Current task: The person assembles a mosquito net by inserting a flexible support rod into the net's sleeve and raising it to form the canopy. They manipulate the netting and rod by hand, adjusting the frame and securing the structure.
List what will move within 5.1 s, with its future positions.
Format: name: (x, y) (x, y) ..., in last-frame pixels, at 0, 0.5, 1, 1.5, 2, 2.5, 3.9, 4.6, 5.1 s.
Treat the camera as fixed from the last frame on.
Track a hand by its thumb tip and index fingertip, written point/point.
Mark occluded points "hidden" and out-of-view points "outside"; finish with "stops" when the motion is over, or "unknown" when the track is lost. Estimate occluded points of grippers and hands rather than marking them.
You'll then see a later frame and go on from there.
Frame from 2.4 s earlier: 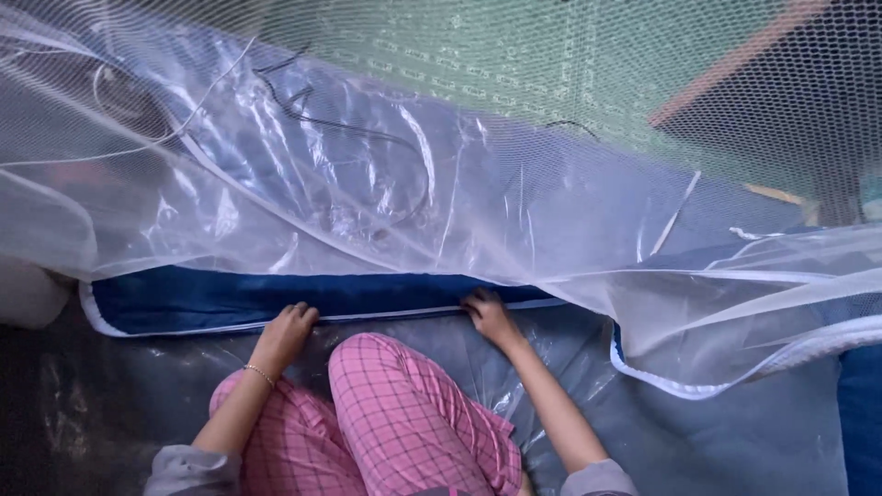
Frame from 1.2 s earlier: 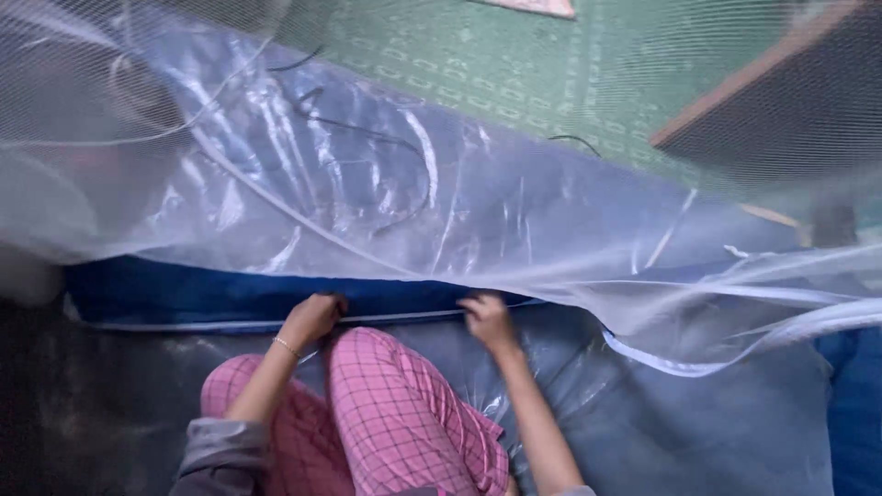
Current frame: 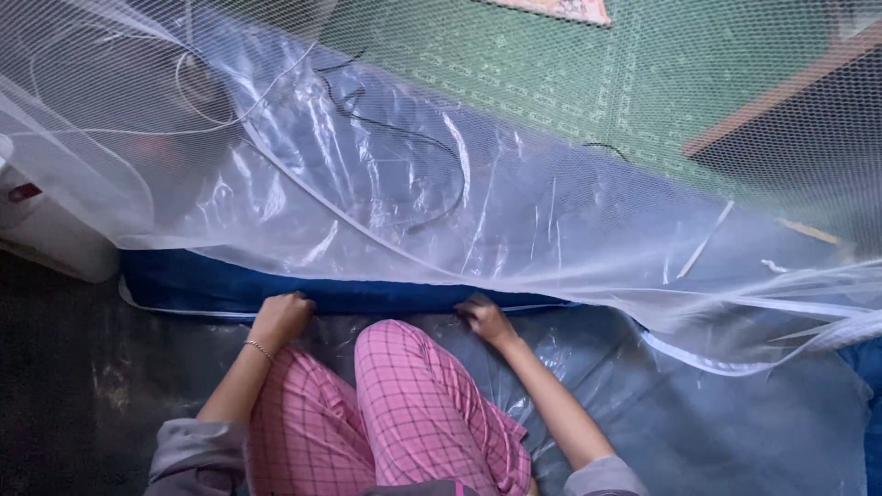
left hand: (307, 308)/(309, 311) (314, 307)/(314, 309) (307, 312)/(312, 306) (297, 303)/(303, 301) (313, 311)/(314, 313) (302, 298)/(292, 299) (286, 299)/(271, 303) (273, 303)/(264, 304) (278, 299)/(273, 298)
right hand: (466, 316)/(457, 306) (466, 310)/(468, 303) (479, 317)/(474, 303) (485, 302)/(483, 293) (488, 316)/(482, 303) (485, 308)/(480, 296) (492, 307)/(522, 313) (510, 305)/(512, 310) (524, 309)/(523, 306)

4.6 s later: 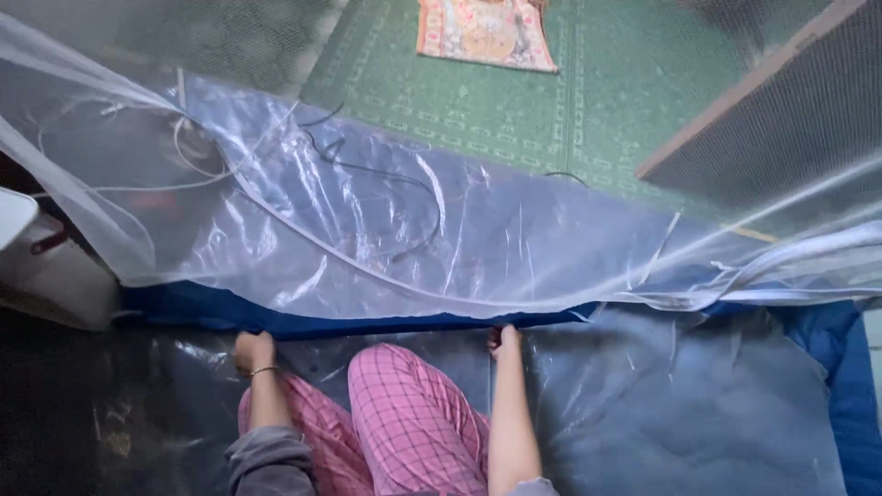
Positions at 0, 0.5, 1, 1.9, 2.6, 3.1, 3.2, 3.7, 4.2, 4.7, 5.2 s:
left hand: (264, 330)/(255, 332) (268, 325)/(264, 325) (257, 330)/(249, 327) (255, 335)/(240, 332) (250, 329)/(234, 331) (231, 341)/(223, 339) (239, 342)/(226, 342) (252, 323)/(242, 325) (242, 320)/(239, 316) (247, 325)/(241, 326) (236, 328)/(237, 329)
right hand: (491, 312)/(494, 317) (504, 313)/(502, 310) (507, 324)/(499, 314) (514, 318)/(514, 323) (513, 316)/(517, 318) (525, 322)/(522, 316) (521, 321)/(520, 317) (529, 334)/(537, 336) (534, 326)/(529, 316) (532, 327)/(535, 330) (540, 326)/(540, 323)

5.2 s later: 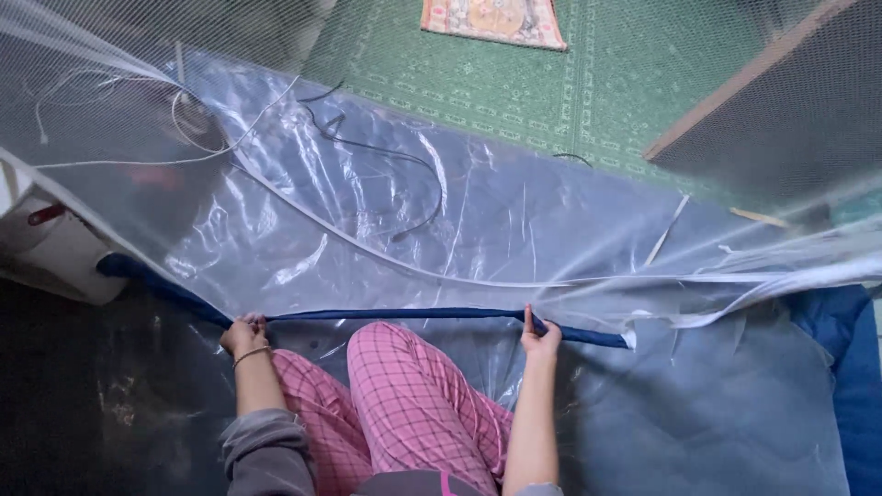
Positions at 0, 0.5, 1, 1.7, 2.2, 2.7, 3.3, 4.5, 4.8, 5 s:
white mosquito net flap with blue hem: (395, 313) (398, 317) (403, 313) (405, 311) (405, 303) (413, 300) (409, 304) (403, 305) (404, 310) (401, 317)
left hand: (241, 309)/(241, 309) (251, 305)/(247, 307) (264, 306)/(253, 310) (260, 300)/(253, 307) (244, 301)/(250, 302) (261, 292)/(258, 287) (253, 312)/(254, 308) (239, 305)/(236, 304) (237, 305)/(229, 311) (229, 309)/(220, 315)
right hand: (543, 311)/(543, 308) (542, 306)/(547, 310) (555, 306)/(552, 300) (560, 305)/(565, 310) (558, 303)/(553, 293) (569, 302)/(573, 308) (576, 308)/(565, 301) (557, 310)/(558, 305) (560, 306)/(571, 317) (561, 305)/(572, 312)

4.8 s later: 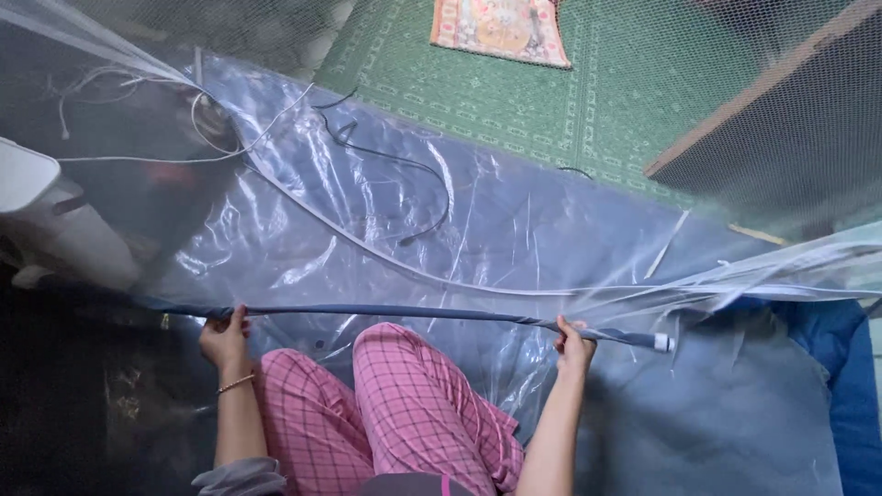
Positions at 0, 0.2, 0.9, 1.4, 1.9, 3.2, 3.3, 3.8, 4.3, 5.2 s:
white mosquito net flap with blue hem: (407, 311) (403, 318) (397, 312) (405, 308) (408, 298) (405, 296) (404, 285) (406, 286) (407, 293) (406, 304)
left hand: (243, 301)/(234, 307) (234, 305)/(225, 311) (219, 284)/(211, 288) (227, 298)/(214, 290) (224, 286)/(212, 287) (202, 282)/(201, 281) (208, 282)/(202, 281) (198, 276)/(190, 277) (194, 284)/(180, 276) (183, 284)/(172, 287)
right hand: (559, 312)/(570, 323) (561, 311)/(571, 319) (568, 319)/(568, 310) (573, 313)/(575, 309) (584, 309)/(592, 311) (597, 313)/(598, 310) (600, 311)/(601, 304) (608, 302)/(615, 305) (613, 315)/(620, 314) (618, 320)/(621, 324)

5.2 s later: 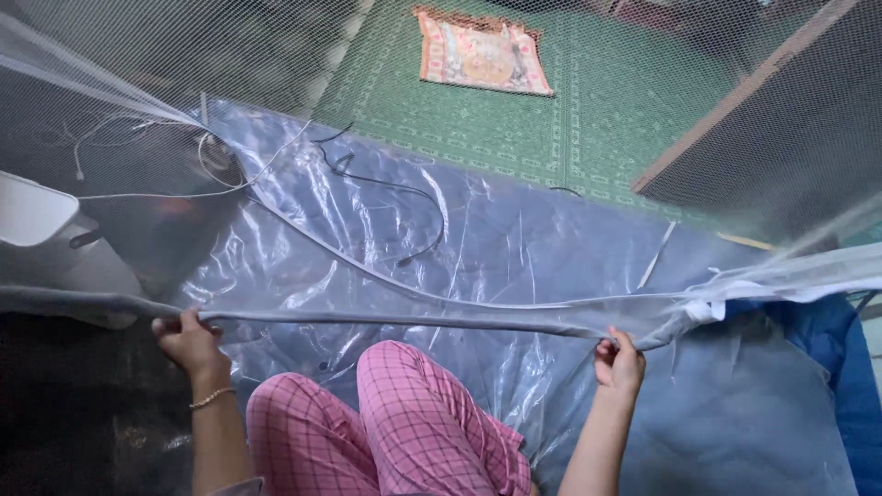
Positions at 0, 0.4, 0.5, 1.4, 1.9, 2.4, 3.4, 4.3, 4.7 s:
white mosquito net flap with blue hem: (407, 321) (400, 257) (395, 249) (422, 284) (420, 291) (419, 298) (423, 276) (426, 282) (426, 269)
left hand: (193, 310)/(183, 313) (366, 282)/(355, 266) (416, 276)/(410, 263) (431, 284)/(428, 281) (400, 278)/(399, 274) (258, 277)/(251, 267) (241, 251)/(238, 248) (232, 251)/(227, 257) (216, 258)/(208, 243)
right hand: (614, 328)/(617, 333) (597, 320)/(600, 322) (585, 320)/(587, 322) (706, 355)/(681, 350) (572, 310)/(579, 311) (581, 312)/(591, 318) (596, 297)/(601, 293) (616, 291)/(628, 305) (627, 294)/(624, 290)

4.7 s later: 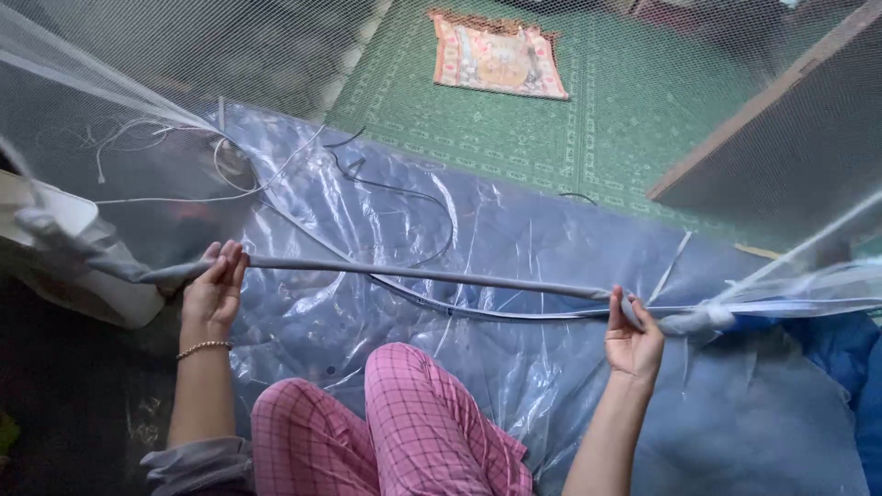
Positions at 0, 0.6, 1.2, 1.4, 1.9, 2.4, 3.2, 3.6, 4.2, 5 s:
white mosquito net flap with blue hem: (430, 276) (430, 294) (441, 272) (438, 280) (450, 265) (446, 273) (441, 258) (434, 269) (449, 277) (447, 278)
left hand: (224, 261)/(217, 245) (208, 259)/(206, 259) (239, 255)/(235, 250) (226, 254)/(217, 252) (241, 245)/(229, 230) (228, 232)/(217, 231) (216, 223)/(219, 232) (197, 217)/(179, 224) (242, 213)/(244, 220) (254, 224)/(247, 240)
right hand: (635, 306)/(632, 301) (637, 311)/(644, 325) (662, 312)/(663, 310) (655, 305)/(664, 321) (674, 302)/(676, 306) (667, 303)/(682, 318) (678, 297)/(693, 303) (668, 295)/(677, 303) (731, 336)/(739, 341) (671, 313)/(674, 315)

